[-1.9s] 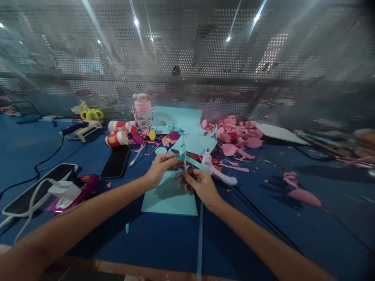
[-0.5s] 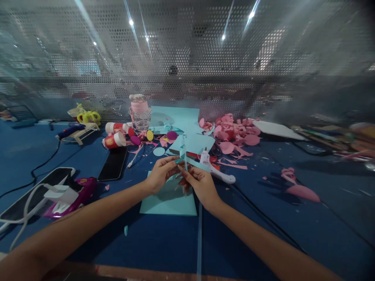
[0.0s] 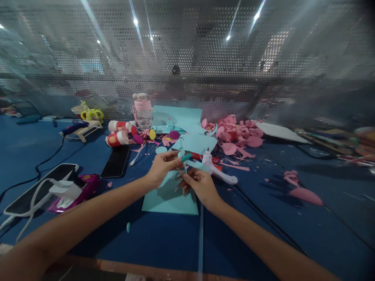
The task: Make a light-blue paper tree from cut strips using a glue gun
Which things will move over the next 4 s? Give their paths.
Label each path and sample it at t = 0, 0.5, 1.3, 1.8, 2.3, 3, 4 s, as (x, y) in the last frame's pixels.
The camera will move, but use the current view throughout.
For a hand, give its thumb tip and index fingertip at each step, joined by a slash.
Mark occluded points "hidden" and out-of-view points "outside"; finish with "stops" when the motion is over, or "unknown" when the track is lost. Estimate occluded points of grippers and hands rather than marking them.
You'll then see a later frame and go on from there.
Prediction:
right hand: (181, 173)/(184, 180) (180, 174)/(183, 181) (179, 176)/(185, 180) (179, 175)/(184, 179) (178, 178)/(180, 178) (186, 170)/(189, 173) (179, 177)/(180, 179)

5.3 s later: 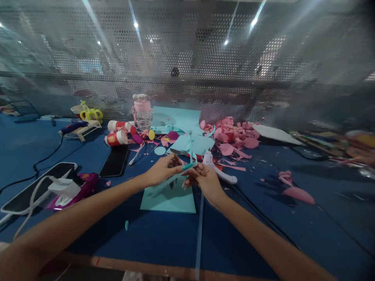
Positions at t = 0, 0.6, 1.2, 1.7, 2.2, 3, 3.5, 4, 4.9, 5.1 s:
light-blue paper tree with strip: (191, 153) (178, 159) (172, 151) (174, 152) (180, 150) (181, 152) (181, 152) (182, 151) (184, 152) (186, 151)
white glue gun: (213, 166) (213, 166) (211, 165) (257, 144) (208, 165) (206, 164) (208, 164) (207, 167) (208, 164) (207, 167)
left hand: (184, 165)/(181, 165) (187, 168)/(186, 168) (177, 163)/(175, 163) (178, 162)/(175, 170) (181, 164)/(178, 169) (180, 164)/(177, 170) (179, 164)/(177, 170) (180, 162)/(179, 169) (179, 161)/(175, 171) (179, 161)/(175, 171)
right hand: (188, 168)/(190, 170) (178, 177)/(185, 167) (221, 176)/(218, 167) (248, 144)/(240, 150) (204, 169)/(203, 178) (202, 169)/(198, 174) (203, 169)/(204, 179) (203, 170)/(195, 173) stops

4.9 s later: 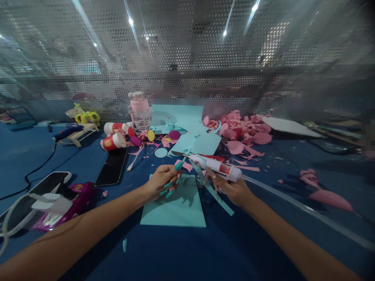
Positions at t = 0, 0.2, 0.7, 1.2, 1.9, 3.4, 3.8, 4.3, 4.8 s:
light-blue paper tree with strip: (187, 155) (189, 154) (187, 155) (189, 154) (179, 153) (186, 159) (190, 159) (199, 156) (198, 151)
white glue gun: (217, 169) (216, 173) (217, 172) (215, 177) (222, 164) (225, 165) stops
left hand: (182, 167)/(178, 178) (181, 166)/(177, 177) (181, 166)/(177, 177) (181, 166)/(177, 178) (185, 171)/(182, 180) (193, 181)/(191, 187) (193, 180)/(192, 186) (194, 183)/(197, 179) (181, 170)/(180, 164)
right hand: (211, 175)/(202, 178) (211, 178)/(201, 179) (209, 179)/(203, 177) (209, 179)/(208, 181) (237, 166)/(228, 158) (185, 183)/(185, 186) (189, 182)/(193, 191) (192, 176)/(189, 175) (195, 172)/(194, 167)

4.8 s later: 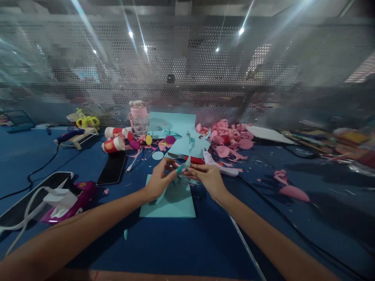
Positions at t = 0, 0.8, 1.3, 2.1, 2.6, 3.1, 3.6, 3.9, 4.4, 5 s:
light-blue paper tree with strip: (190, 153) (185, 151) (181, 154) (176, 154) (176, 154) (175, 155) (174, 155) (173, 155) (172, 156) (169, 157)
left hand: (176, 168)/(175, 164) (170, 163)/(169, 164) (170, 162)/(169, 163) (174, 165)/(166, 162) (174, 164)/(166, 162) (173, 163)/(165, 162) (171, 162)/(165, 161) (173, 163)/(166, 159) (174, 164)/(168, 157) (180, 164)/(175, 156)
right hand: (187, 170)/(187, 167) (183, 167)/(181, 164) (179, 170)/(177, 167) (175, 173)/(174, 169) (175, 173)/(174, 169) (175, 174)/(174, 171) (175, 175)/(175, 172) (174, 177)/(173, 174) (176, 177)/(173, 174) (173, 179)/(168, 177)

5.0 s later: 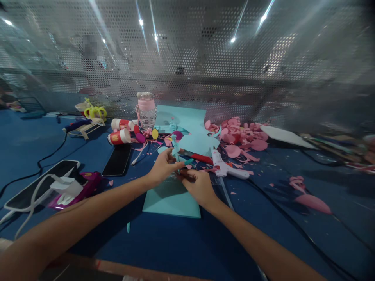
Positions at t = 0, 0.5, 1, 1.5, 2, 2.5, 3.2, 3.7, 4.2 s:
light-blue paper tree with strip: (176, 154) (176, 154) (176, 154) (189, 150) (191, 149) (188, 151) (193, 150) (188, 151) (186, 151)
left hand: (188, 162)/(183, 152) (188, 167)/(183, 148) (188, 166)/(184, 149) (182, 162)/(173, 141) (172, 159)/(177, 151) (180, 159)/(184, 152) (177, 164)/(176, 149) (170, 158)/(174, 151) (170, 159)/(174, 151)
right hand: (179, 176)/(174, 174) (180, 176)/(174, 175) (180, 176)/(175, 176) (184, 169)/(182, 166) (186, 166)/(187, 165) (183, 168)/(189, 166) (189, 167)/(192, 167) (184, 171)/(188, 169) (183, 170)/(186, 169)

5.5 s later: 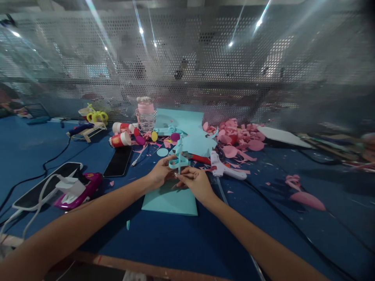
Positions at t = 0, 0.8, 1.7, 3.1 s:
light-blue paper tree with strip: (179, 157) (177, 157) (191, 150) (176, 150)
left hand: (182, 165)/(182, 158) (182, 167)/(185, 155) (175, 170)/(178, 165) (173, 158)/(170, 157)
right hand: (176, 175)/(179, 176) (173, 177)/(177, 178) (186, 166)/(187, 165) (230, 178)/(226, 163)

